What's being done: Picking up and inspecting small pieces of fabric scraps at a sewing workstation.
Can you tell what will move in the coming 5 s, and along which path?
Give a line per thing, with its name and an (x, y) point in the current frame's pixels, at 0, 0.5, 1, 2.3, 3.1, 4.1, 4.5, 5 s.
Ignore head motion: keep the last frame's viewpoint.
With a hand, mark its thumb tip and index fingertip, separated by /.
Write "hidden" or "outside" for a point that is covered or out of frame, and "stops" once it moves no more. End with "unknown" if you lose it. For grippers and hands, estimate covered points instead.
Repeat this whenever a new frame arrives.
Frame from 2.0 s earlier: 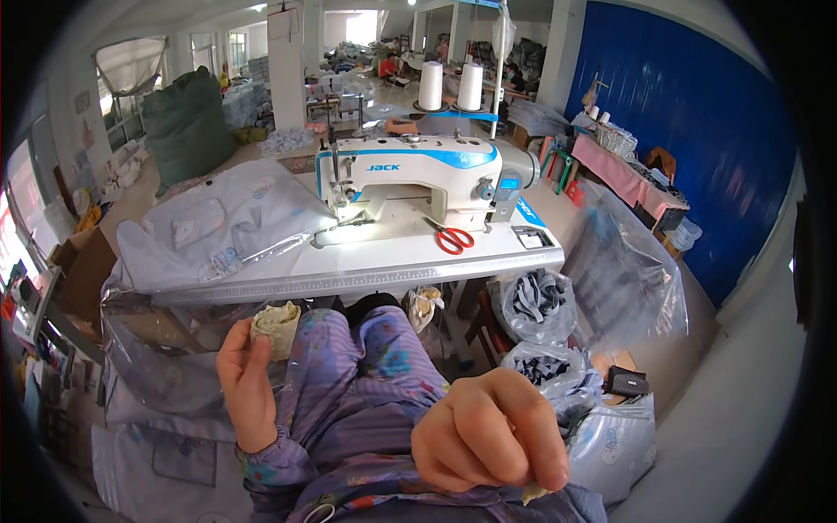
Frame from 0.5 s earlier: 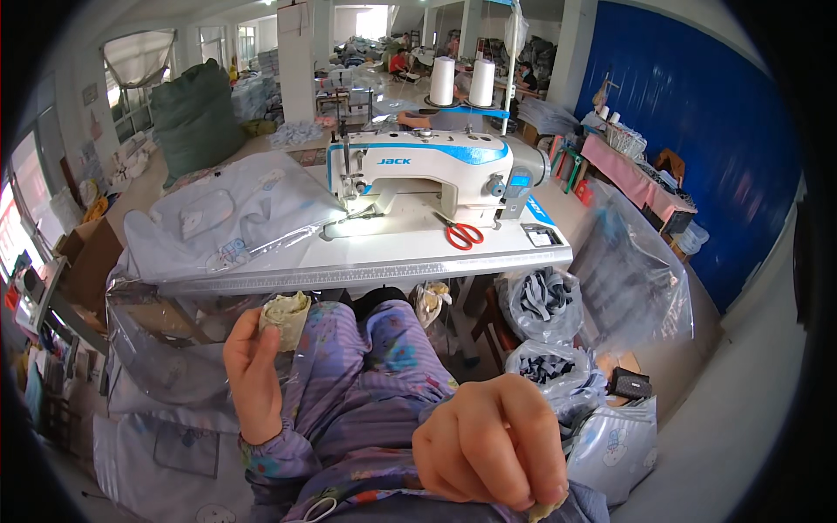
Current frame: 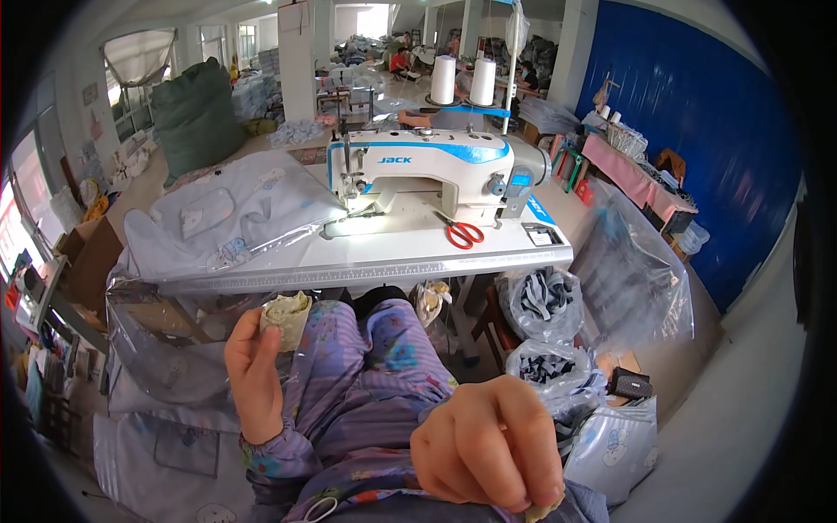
right hand: (566, 502)/(559, 500) (563, 503)/(556, 504) (550, 508)/(543, 505) outside outside outside outside outside

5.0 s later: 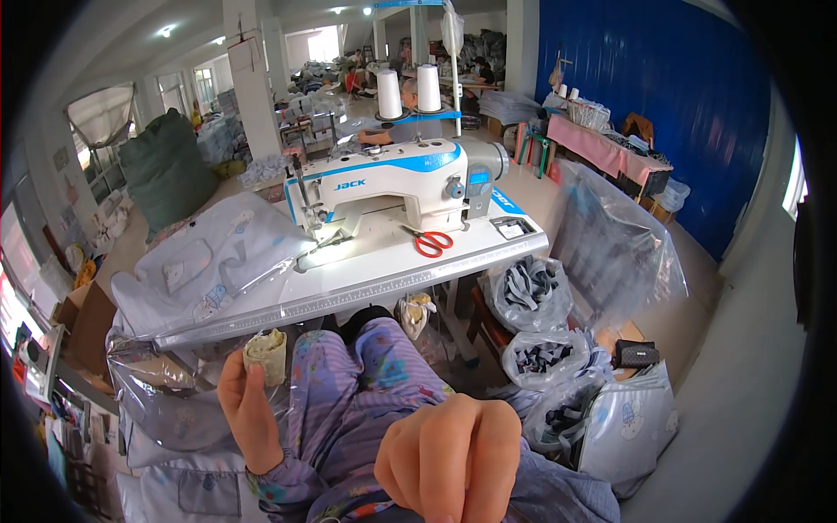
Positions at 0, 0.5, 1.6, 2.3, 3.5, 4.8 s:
pale green folded flatbread-like piece: (267, 356) (266, 355) (271, 356) (291, 354) (289, 330) (296, 352)
left hand: (255, 369)/(255, 346) (254, 368)/(254, 346) (259, 366)/(261, 346) (279, 361)/(281, 342) (279, 356)/(276, 325) (296, 362)/(297, 343)
right hand: outside outside outside (328, 333)/(317, 318) (307, 342)/(303, 322) (316, 349)/(310, 343)

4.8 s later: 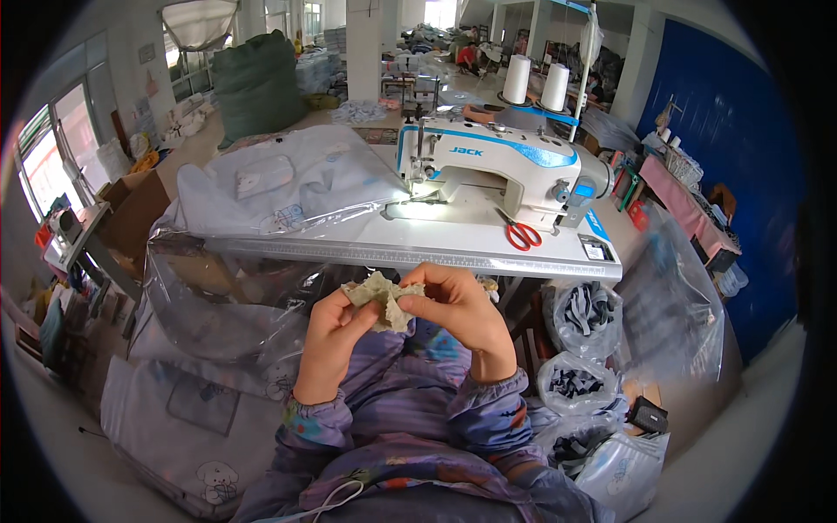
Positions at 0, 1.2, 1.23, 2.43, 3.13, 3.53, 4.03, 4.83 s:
pale green folded flatbread-like piece: (379, 297) (324, 284) (326, 281) (330, 287) stops
ragged pale green strip: hidden (506, 441) (519, 466) hidden (571, 491) (564, 496) (555, 496) (535, 499)
left hand: (376, 307)/(382, 289) (308, 285)/(313, 268) (309, 286)/(314, 268) (317, 287)/(323, 269) stops
right hand: (403, 301)/(398, 293) (519, 388)/(517, 376) (533, 427)/(528, 411) outside (577, 476)/(570, 476) (581, 498)/(568, 491) (576, 519)/(562, 507) outside

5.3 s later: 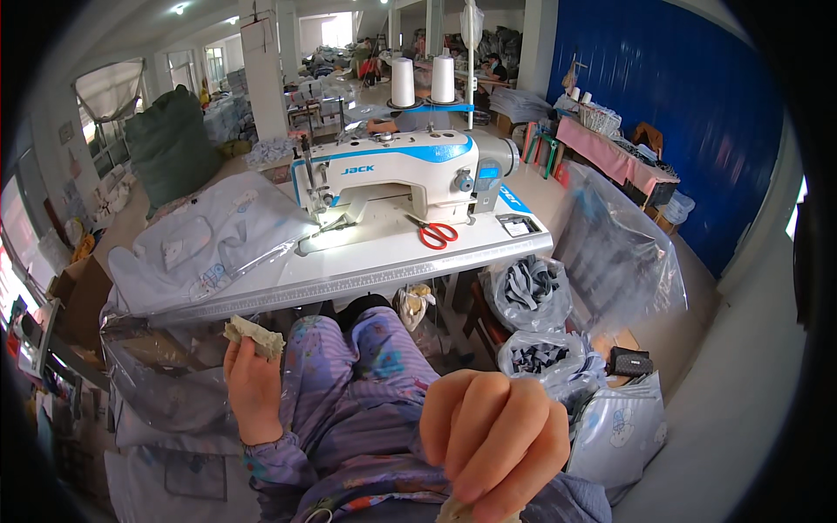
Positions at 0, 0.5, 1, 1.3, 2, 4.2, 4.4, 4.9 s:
ragged pale green strip: (463, 514) (474, 512) (471, 512) (468, 513) (460, 512) (484, 505) (484, 507) (486, 514)
right hand: outside outside/(497, 520) outside/(495, 521) outside/(492, 521) outside/(487, 521) (486, 496)/(492, 488) (487, 501)/(490, 496) (500, 497)/(484, 506)

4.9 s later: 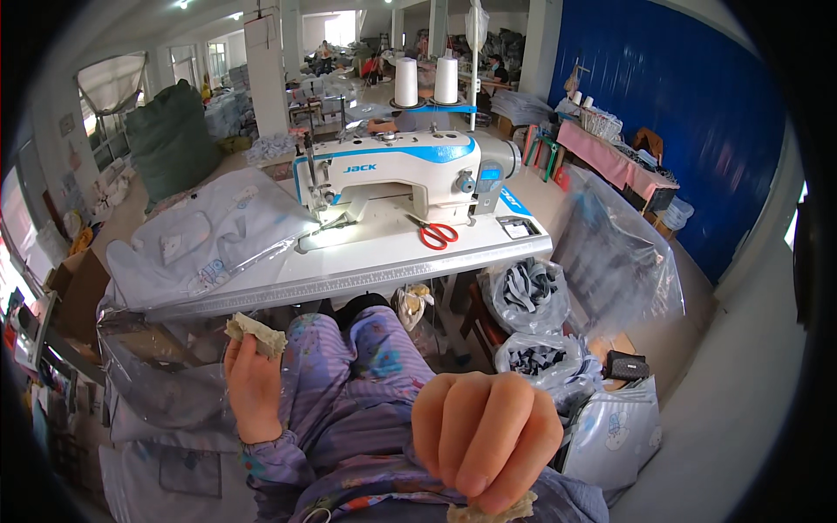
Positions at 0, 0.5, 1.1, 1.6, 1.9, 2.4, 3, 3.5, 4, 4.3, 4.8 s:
ragged pale green strip: (489, 513) (491, 515) (451, 519) (415, 518) (426, 516) (426, 518) hidden hidden (453, 517) (461, 511) (472, 501)
right hand: (503, 496)/(487, 505) (502, 504)/(487, 509) outside outside outside outside outside outside outside outside (478, 504)/(477, 496)

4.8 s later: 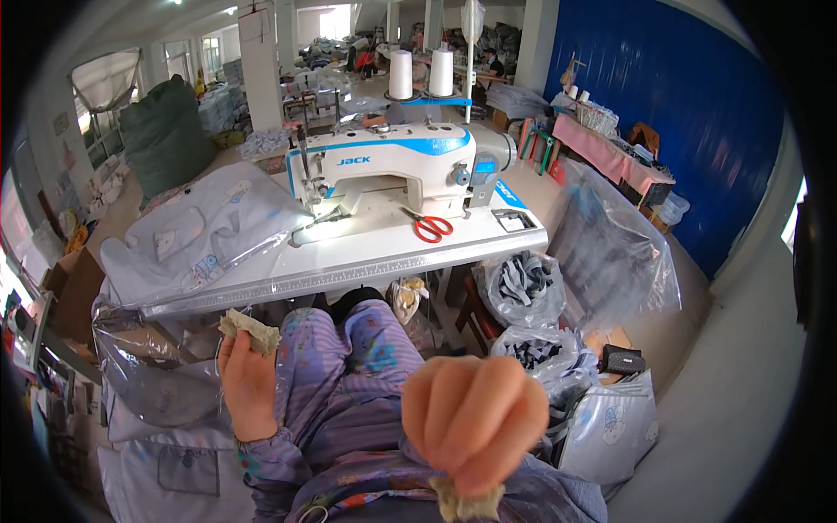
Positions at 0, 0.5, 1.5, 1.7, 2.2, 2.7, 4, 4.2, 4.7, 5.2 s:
pale green folded flatbread-like piece: (250, 329) (250, 330) (250, 330) (252, 329) (253, 330) (252, 329) (278, 325) (273, 328) (270, 335) (262, 333)
ragged pale green strip: (467, 499) (457, 517) hidden hidden hidden hidden hidden hidden hidden hidden
right hand: (473, 503)/(472, 495) (502, 518)/(479, 520) outside outside outside outside (296, 317)/(295, 311) (290, 325)/(293, 315) (283, 330)/(287, 323) (282, 328)/(286, 323)

